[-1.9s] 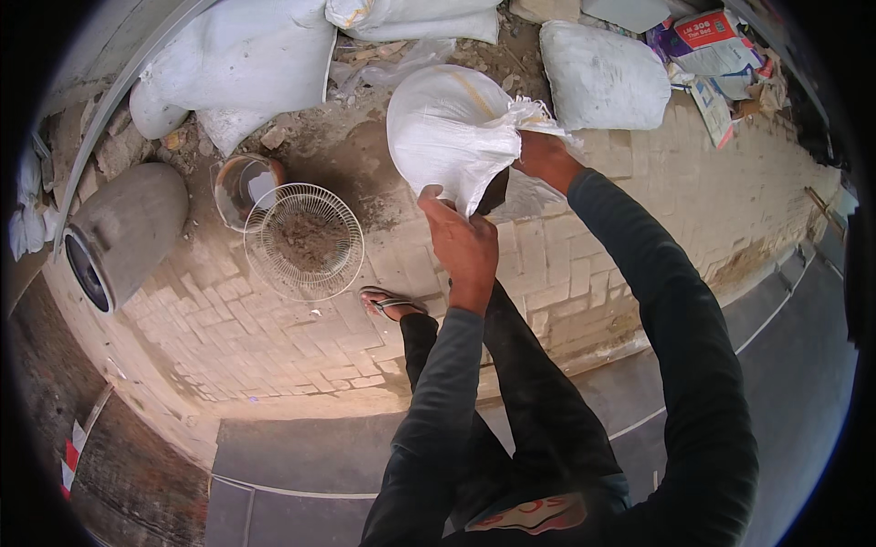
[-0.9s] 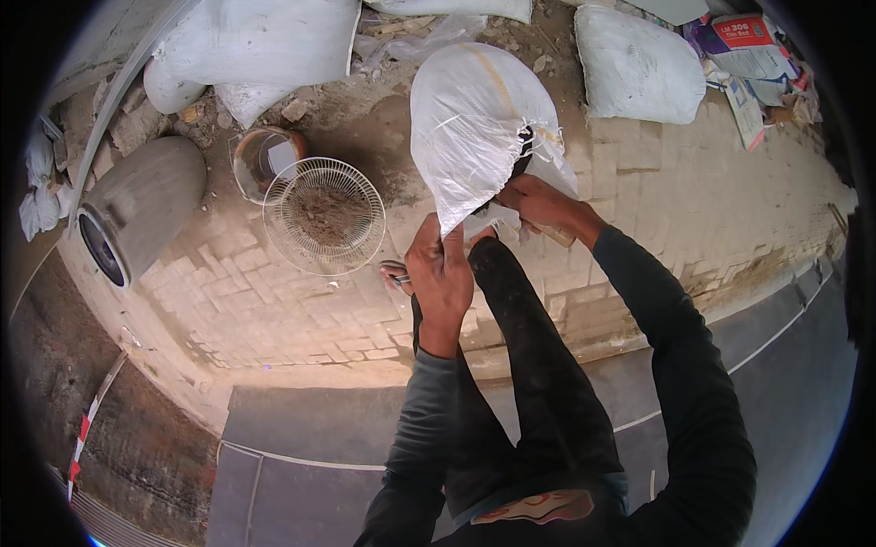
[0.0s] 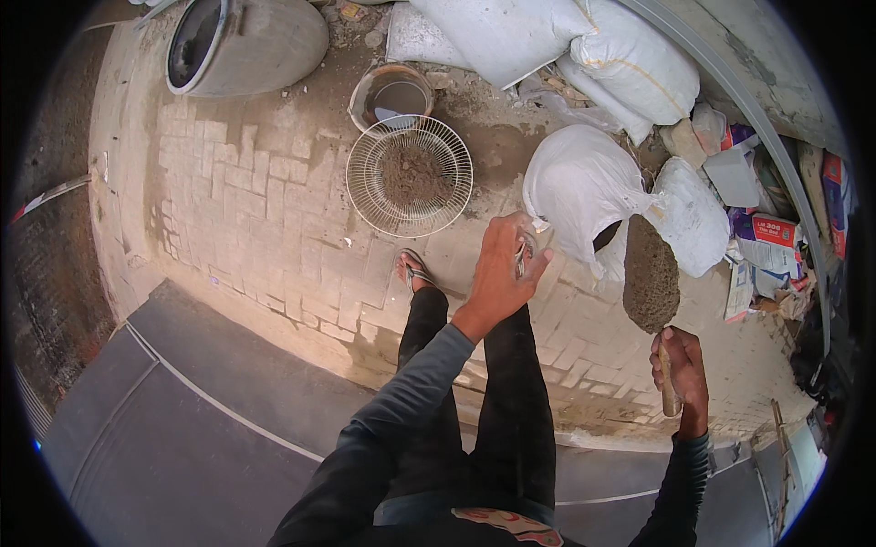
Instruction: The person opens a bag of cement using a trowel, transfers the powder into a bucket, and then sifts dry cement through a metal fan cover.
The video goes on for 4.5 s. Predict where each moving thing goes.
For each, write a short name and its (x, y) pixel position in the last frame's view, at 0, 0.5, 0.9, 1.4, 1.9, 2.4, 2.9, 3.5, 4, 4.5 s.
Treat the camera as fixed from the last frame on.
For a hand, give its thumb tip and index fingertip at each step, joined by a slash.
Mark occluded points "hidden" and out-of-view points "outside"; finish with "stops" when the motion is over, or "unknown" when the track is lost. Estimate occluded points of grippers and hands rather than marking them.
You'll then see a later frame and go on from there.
wooden-handled trowel: (654, 301) (482, 242) (443, 195) (446, 177) (451, 163) (497, 136) (508, 131) (505, 138) (514, 142) (521, 144)
left hand: (544, 255)/(527, 221) (357, 353)/(341, 342) (368, 370)/(356, 360) (391, 307)/(379, 296) (382, 215)/(383, 222) (362, 192)/(355, 195) (359, 194)/(365, 194) (350, 187)/(357, 190) (354, 195)/(361, 200) (361, 193)/(367, 194)
right hand: (667, 325)/(656, 351) (496, 255)/(500, 277) (445, 201)/(453, 218) (452, 192)/(468, 196) (464, 188)/(478, 185) (479, 167)/(490, 165) (492, 173)/(498, 167) (487, 183)/(493, 178) (491, 187)/(496, 184) (493, 189)/(500, 186)

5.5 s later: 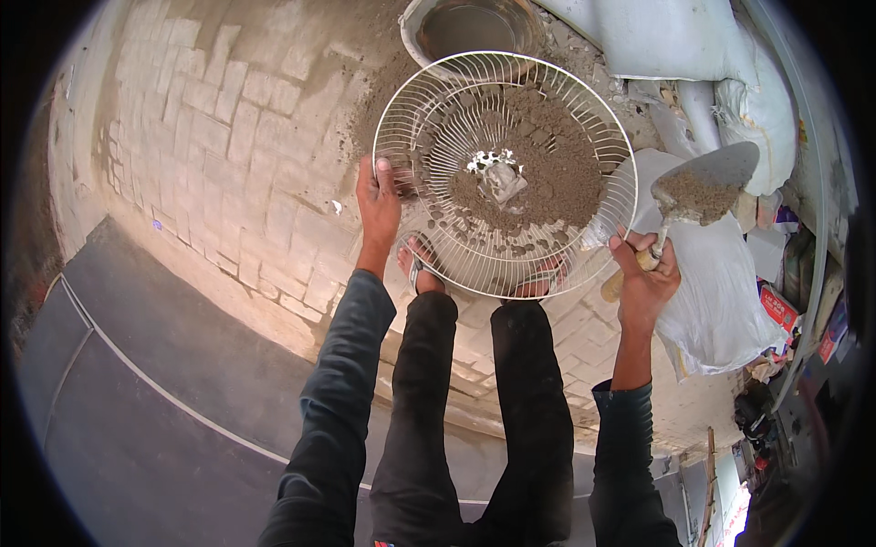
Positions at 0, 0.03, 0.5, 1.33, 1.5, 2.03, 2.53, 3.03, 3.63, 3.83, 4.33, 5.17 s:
white wire fan cover: (505, 176) (508, 178) (513, 178) (496, 176) (532, 182) (517, 184) (457, 189) (324, 227) (377, 235) (403, 238) (444, 246) (449, 236)
wooden-handled trowel: (687, 205) (696, 211) (706, 221) (681, 163) (738, 227) (716, 222) (660, 178) (734, 415) hidden hidden hidden (694, 339)
open white woven sack: (701, 273) (701, 273) (701, 273) (701, 273) (701, 273) (701, 273) (701, 273) (701, 273) (707, 266) (686, 260) (671, 247) (712, 281)
left hand: (383, 160)/(396, 161) (383, 164)/(397, 164) (389, 162)/(403, 155) (380, 165)/(398, 164) (413, 155)/(432, 154) (390, 147)/(414, 147) (336, 187)/(356, 179) (244, 290)/(258, 272) (306, 317)/(320, 285) (330, 322)/(338, 290) (353, 319)/(360, 293) (341, 305)/(351, 284)
right hand: (617, 237)/(636, 242) (620, 242)/(640, 247) (636, 242)/(653, 251) (627, 221)/(646, 233) (657, 243)/(674, 259) (650, 251)/(667, 264) (611, 226)/(627, 238) (702, 459)/(696, 452) (681, 292)/(683, 293) (675, 290)/(676, 292) (655, 285)/(652, 287) (692, 331)/(678, 344)

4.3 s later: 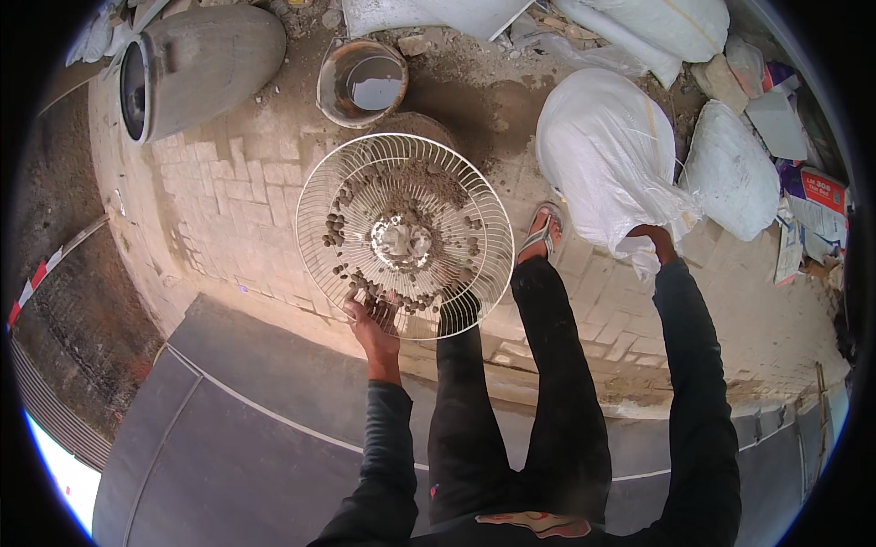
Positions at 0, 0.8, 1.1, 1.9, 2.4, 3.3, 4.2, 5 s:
white wire fan cover: (404, 238) (401, 231) (408, 234) (402, 214) (387, 208) (403, 185) (410, 170) (406, 174)
wooden-handled trowel: hidden (666, 247) (683, 281) (431, 239) (451, 219) (522, 88) (532, 97) (539, 108)
left hand: (346, 300)/(357, 285) (341, 294)/(350, 281) (344, 288)/(356, 276) (340, 256)/(353, 246) (327, 253)/(341, 243) (333, 209)/(346, 206) (343, 194)/(355, 186) (329, 193)/(341, 185)
right hand: (629, 208)/(632, 211) (657, 239)/(650, 258) (696, 306)/(683, 328) (448, 269)/(470, 271) (441, 253)/(462, 246) (496, 150)/(506, 138) (493, 162)/(505, 149) (506, 169)/(514, 159)

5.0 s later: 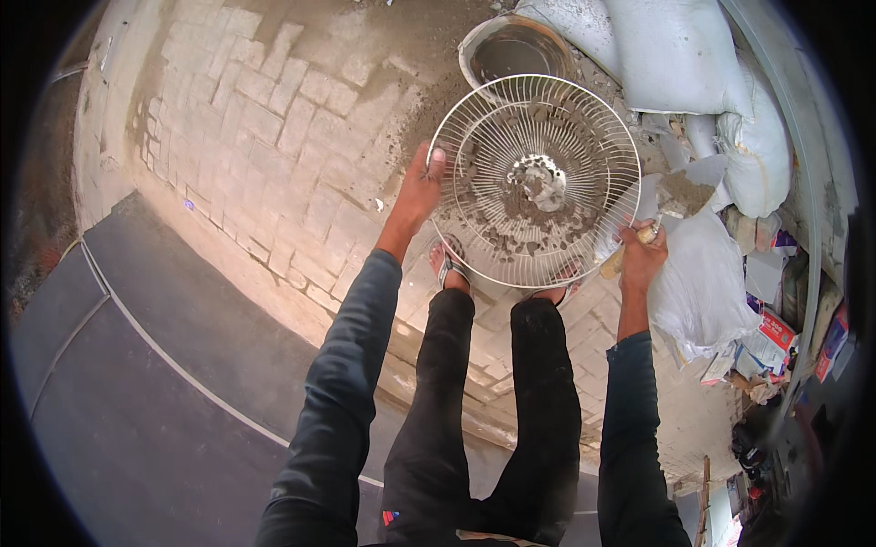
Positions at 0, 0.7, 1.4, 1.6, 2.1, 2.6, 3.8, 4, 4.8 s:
white wire fan cover: (535, 182) (385, 277) (279, 275) (176, 267) hidden hidden hidden hidden hidden
wooden-handled trowel: (675, 204) (698, 331) (637, 387) (651, 390) hidden hidden hidden hidden hidden
left hand: (439, 149)/(444, 148) (270, 309)/(286, 293) (201, 356)/(215, 334) (140, 367)/(152, 343) (36, 215)/(46, 205) unknown
right hand: (617, 229)/(629, 225) (649, 368)/(660, 373) (616, 402)/(620, 411) (629, 397)/(636, 398) outside unknown

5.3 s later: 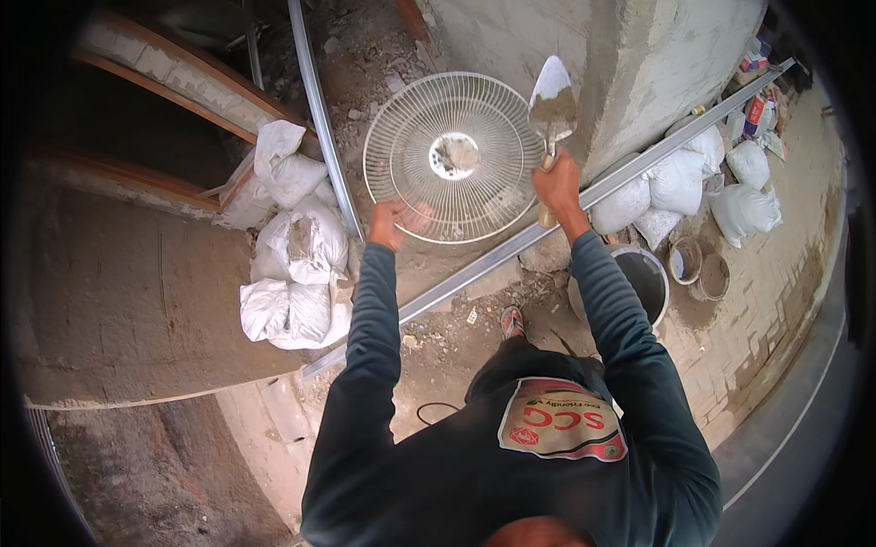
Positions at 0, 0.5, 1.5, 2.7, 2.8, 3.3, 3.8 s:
white wire fan cover: (454, 157) (468, 199) (460, 212) (371, 135) (394, 172) (639, 272) (707, 307)
wooden-handled trowel: (552, 119) (554, 168) (542, 206) (666, 387) (675, 420) (731, 420) (784, 338)
left hand: (399, 205)/(410, 200) (436, 240)/(460, 237) (428, 252)/(444, 246) (363, 220)/(330, 193) (381, 243)/(346, 222) (605, 292)/(602, 277) (697, 311)/(683, 305)
right hand: (540, 172)/(552, 167) (533, 218)/(544, 212) (518, 247)/(528, 242) (642, 401)/(645, 408) (656, 429)/(655, 434) (719, 434)/(714, 434) (777, 356)/(778, 358)

